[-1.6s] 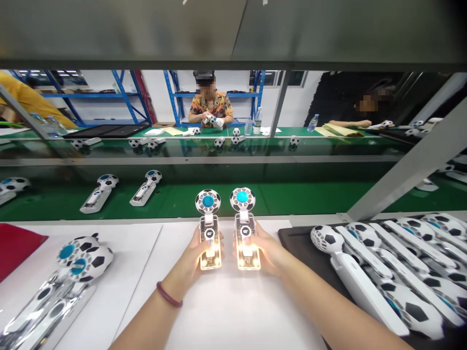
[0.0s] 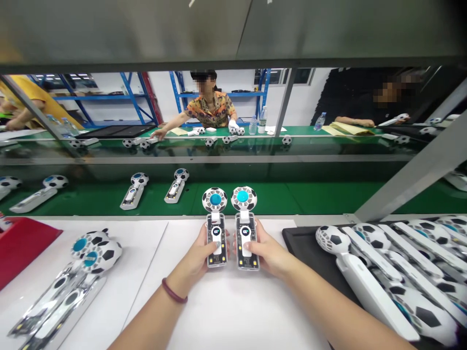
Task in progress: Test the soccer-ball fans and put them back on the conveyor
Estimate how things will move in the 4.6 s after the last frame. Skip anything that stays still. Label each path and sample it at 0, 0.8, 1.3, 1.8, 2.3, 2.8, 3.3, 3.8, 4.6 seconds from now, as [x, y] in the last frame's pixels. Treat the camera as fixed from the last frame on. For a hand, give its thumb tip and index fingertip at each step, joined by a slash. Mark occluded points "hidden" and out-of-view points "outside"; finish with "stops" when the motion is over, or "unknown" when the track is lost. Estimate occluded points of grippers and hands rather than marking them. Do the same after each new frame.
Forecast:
soccer-ball fan: [216, 227] [133, 246] [196, 203] [232, 179] [235, 171] stops
soccer-ball fan: [246, 228] hidden hidden [296, 185] [323, 185] stops
soccer-ball fan: [177, 185] [177, 185] [177, 185] [177, 185] [211, 184] [237, 200] [264, 194] [252, 231] [251, 219]
soccer-ball fan: [134, 191] [134, 191] [134, 191] [134, 191] [134, 191] [169, 187] [192, 185] [206, 227] [216, 232]
left hand: [224, 241]/[220, 226] [146, 236]/[154, 211] unknown

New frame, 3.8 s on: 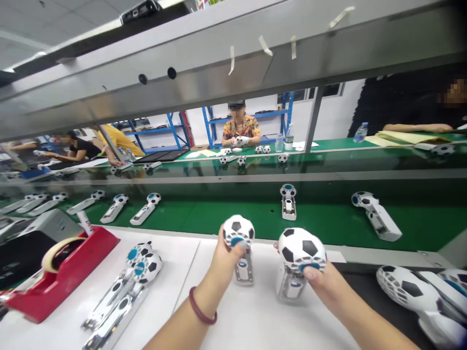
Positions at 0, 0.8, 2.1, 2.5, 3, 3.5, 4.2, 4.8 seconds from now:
soccer-ball fan: [297, 262] [292, 250] stops
soccer-ball fan: [241, 249] [251, 254] [253, 256] stops
left hand: [246, 240]/[237, 226] [255, 268]/[251, 254] [254, 275]/[253, 256] [255, 275]/[254, 254] [256, 274]/[255, 257] [260, 277]/[253, 250] stops
right hand: [300, 268]/[284, 232] [287, 267]/[286, 250] [287, 273]/[284, 245] [287, 275]/[283, 246] [289, 274]/[283, 249] [289, 275]/[284, 247] stops

